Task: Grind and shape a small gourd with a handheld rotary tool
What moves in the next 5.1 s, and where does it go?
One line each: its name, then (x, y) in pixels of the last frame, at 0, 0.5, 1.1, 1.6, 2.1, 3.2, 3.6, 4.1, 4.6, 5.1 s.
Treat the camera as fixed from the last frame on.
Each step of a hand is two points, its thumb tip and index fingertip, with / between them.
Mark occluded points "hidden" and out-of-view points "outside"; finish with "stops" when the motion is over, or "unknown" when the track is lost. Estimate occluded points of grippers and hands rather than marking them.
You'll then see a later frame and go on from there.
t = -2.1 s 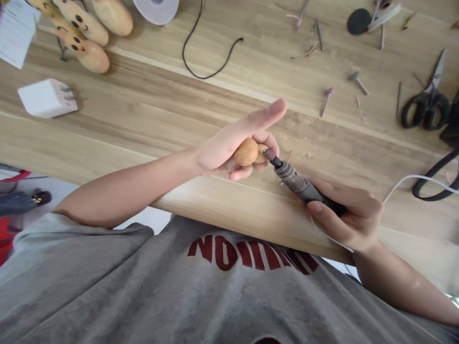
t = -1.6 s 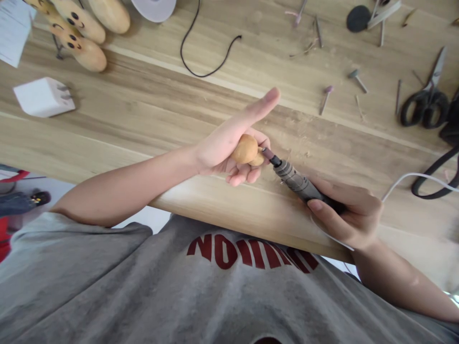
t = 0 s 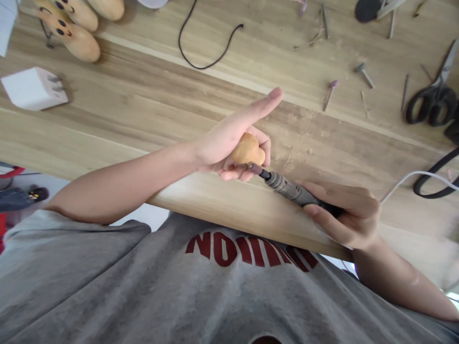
left hand: (299, 92)/(263, 166) (300, 94)/(261, 164) (297, 94)/(263, 165) (293, 97)/(263, 164) (297, 96)/(263, 164) (295, 100)/(263, 165) (298, 98)/(262, 165) (298, 99)/(263, 165) (296, 100)/(263, 166) (292, 100)/(262, 165)

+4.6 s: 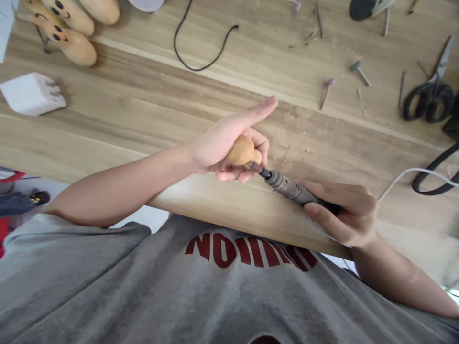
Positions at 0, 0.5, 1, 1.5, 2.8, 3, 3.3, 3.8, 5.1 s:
left hand: (290, 100)/(260, 166) (286, 101)/(259, 165) (289, 99)/(260, 165) (286, 102)/(257, 167) (288, 109)/(258, 166) (281, 109)/(260, 167) (287, 108)/(258, 165) (288, 111)/(261, 166) (281, 116)/(258, 166)

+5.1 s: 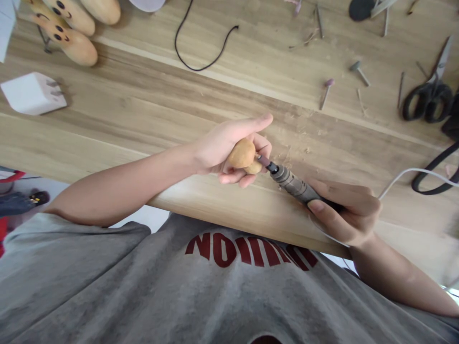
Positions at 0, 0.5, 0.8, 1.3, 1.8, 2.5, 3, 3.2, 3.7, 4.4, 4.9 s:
gray and black rotary tool: (301, 188) (300, 190) (302, 188) (299, 190) (301, 190) (294, 195) (302, 188) (294, 195) (298, 193) (294, 195) (298, 194)
left hand: (282, 116)/(259, 166) (276, 112)/(262, 165) (277, 112)/(262, 164) (285, 112)/(262, 165) (285, 113)/(262, 165) (284, 114)/(265, 163) (279, 117)/(264, 164) (283, 111)/(265, 162) (283, 121)/(265, 165) (276, 141)/(268, 164) (279, 147)/(269, 166)

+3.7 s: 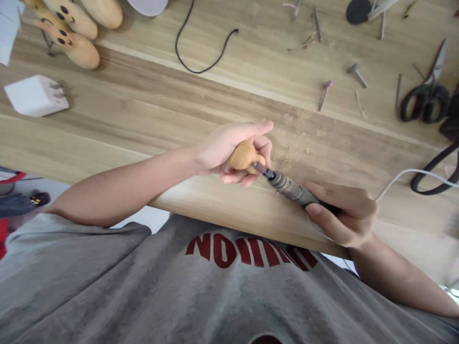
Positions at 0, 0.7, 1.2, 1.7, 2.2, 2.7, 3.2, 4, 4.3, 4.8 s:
left hand: (282, 122)/(264, 165) (276, 142)/(267, 165) (279, 148)/(268, 167) (283, 146)/(266, 161) (269, 163)/(266, 164) (267, 161)/(264, 162) (267, 158)/(263, 159) (276, 155)/(260, 159) (271, 158)/(260, 161) (274, 154)/(260, 157)
right hand: (306, 204)/(294, 182) (308, 206)/(291, 184) (309, 205)/(291, 184) (309, 201)/(294, 182) (309, 205)/(291, 185) (312, 202)/(293, 185) (311, 207)/(288, 189) (315, 203)/(294, 185) stops

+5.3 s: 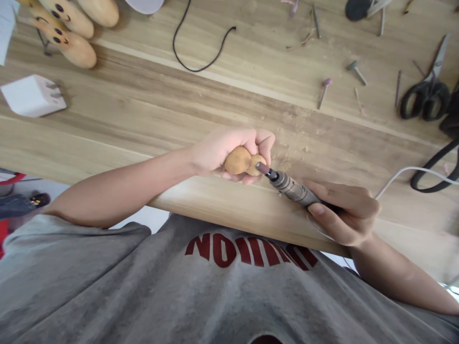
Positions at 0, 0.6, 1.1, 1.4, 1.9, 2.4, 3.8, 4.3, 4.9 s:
left hand: (273, 153)/(260, 158) (263, 160)/(261, 160) (270, 153)/(261, 159) stops

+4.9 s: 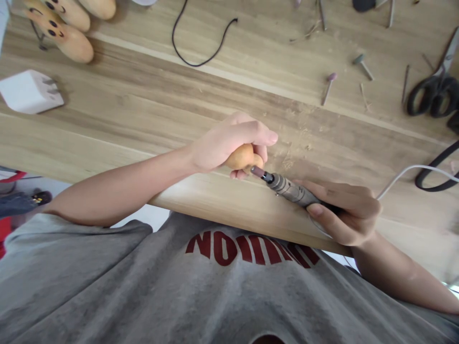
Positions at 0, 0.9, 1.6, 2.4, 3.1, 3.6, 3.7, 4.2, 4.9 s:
left hand: (280, 144)/(261, 166) (297, 105)/(270, 164) (285, 108)/(264, 170) (286, 107)/(265, 166) (280, 105)/(264, 164) (275, 105)/(264, 163) (277, 104)/(265, 163) (279, 108)/(263, 165) (273, 134)/(260, 163)

